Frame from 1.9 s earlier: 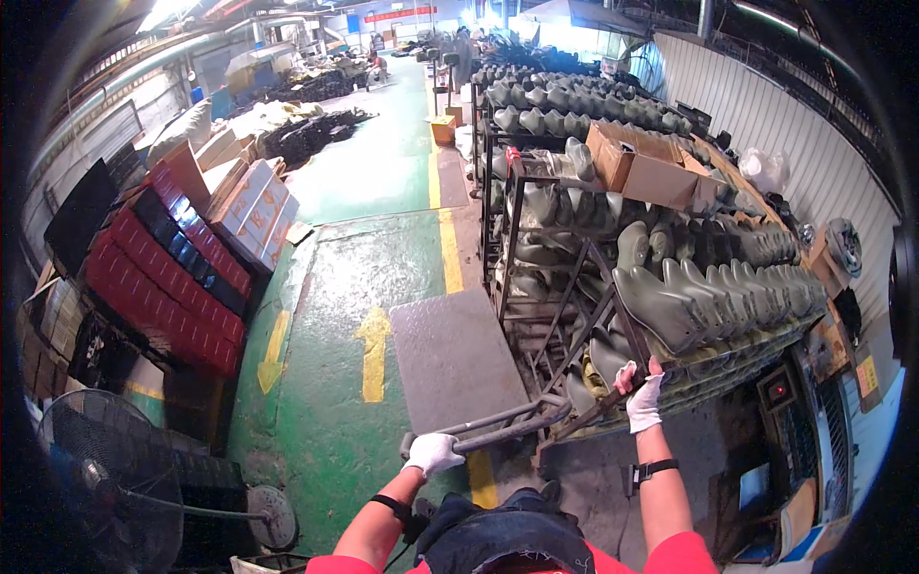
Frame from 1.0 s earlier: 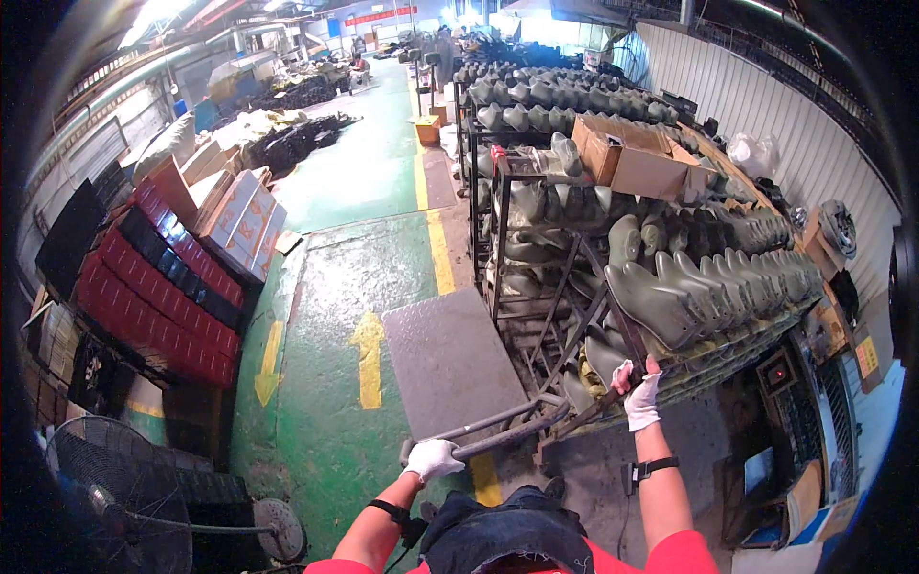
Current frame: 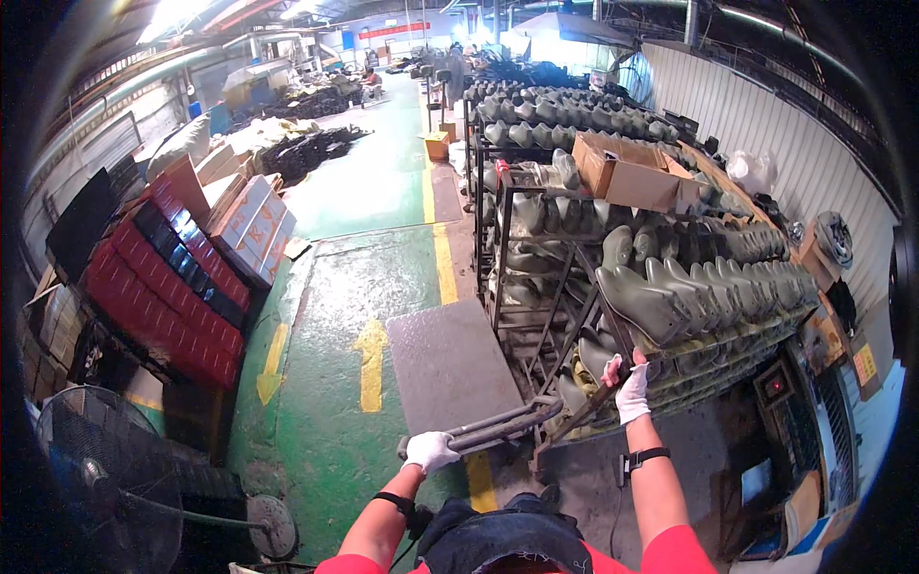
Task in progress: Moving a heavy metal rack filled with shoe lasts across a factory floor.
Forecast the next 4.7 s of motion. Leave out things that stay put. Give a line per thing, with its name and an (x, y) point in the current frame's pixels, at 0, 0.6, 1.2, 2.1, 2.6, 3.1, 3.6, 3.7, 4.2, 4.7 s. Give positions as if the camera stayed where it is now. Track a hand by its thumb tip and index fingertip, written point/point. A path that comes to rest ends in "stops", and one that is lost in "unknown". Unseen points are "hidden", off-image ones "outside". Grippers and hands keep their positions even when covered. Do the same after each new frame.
right hand: (643, 348)/(616, 371) (645, 351)/(619, 376) (643, 352)/(620, 380) (625, 348)/(603, 363) (627, 345)/(604, 361) (629, 346)/(607, 361) (633, 351)/(610, 373) (632, 351)/(610, 374) (633, 350)/(612, 375) (619, 393)/(616, 391)

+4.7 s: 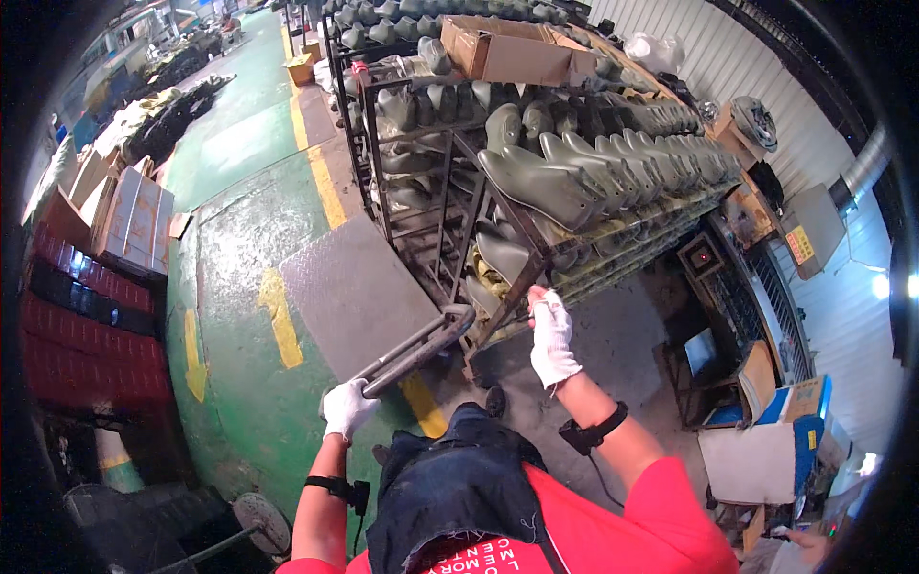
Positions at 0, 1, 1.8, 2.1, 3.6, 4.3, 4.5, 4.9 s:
left hand: (373, 401)/(367, 390) (373, 401)/(365, 389) (382, 394)/(372, 387) (384, 400)/(373, 392) (383, 403)/(379, 392) (362, 392)/(351, 381) (350, 389)/(340, 382) (340, 390)/(332, 388)
right hand: (532, 287)/(528, 284) (588, 221)/(570, 231) (535, 228)/(526, 260) (526, 232)/(518, 257) (558, 233)/(541, 265) (604, 324)/(564, 327) (725, 368)/(675, 359) unknown

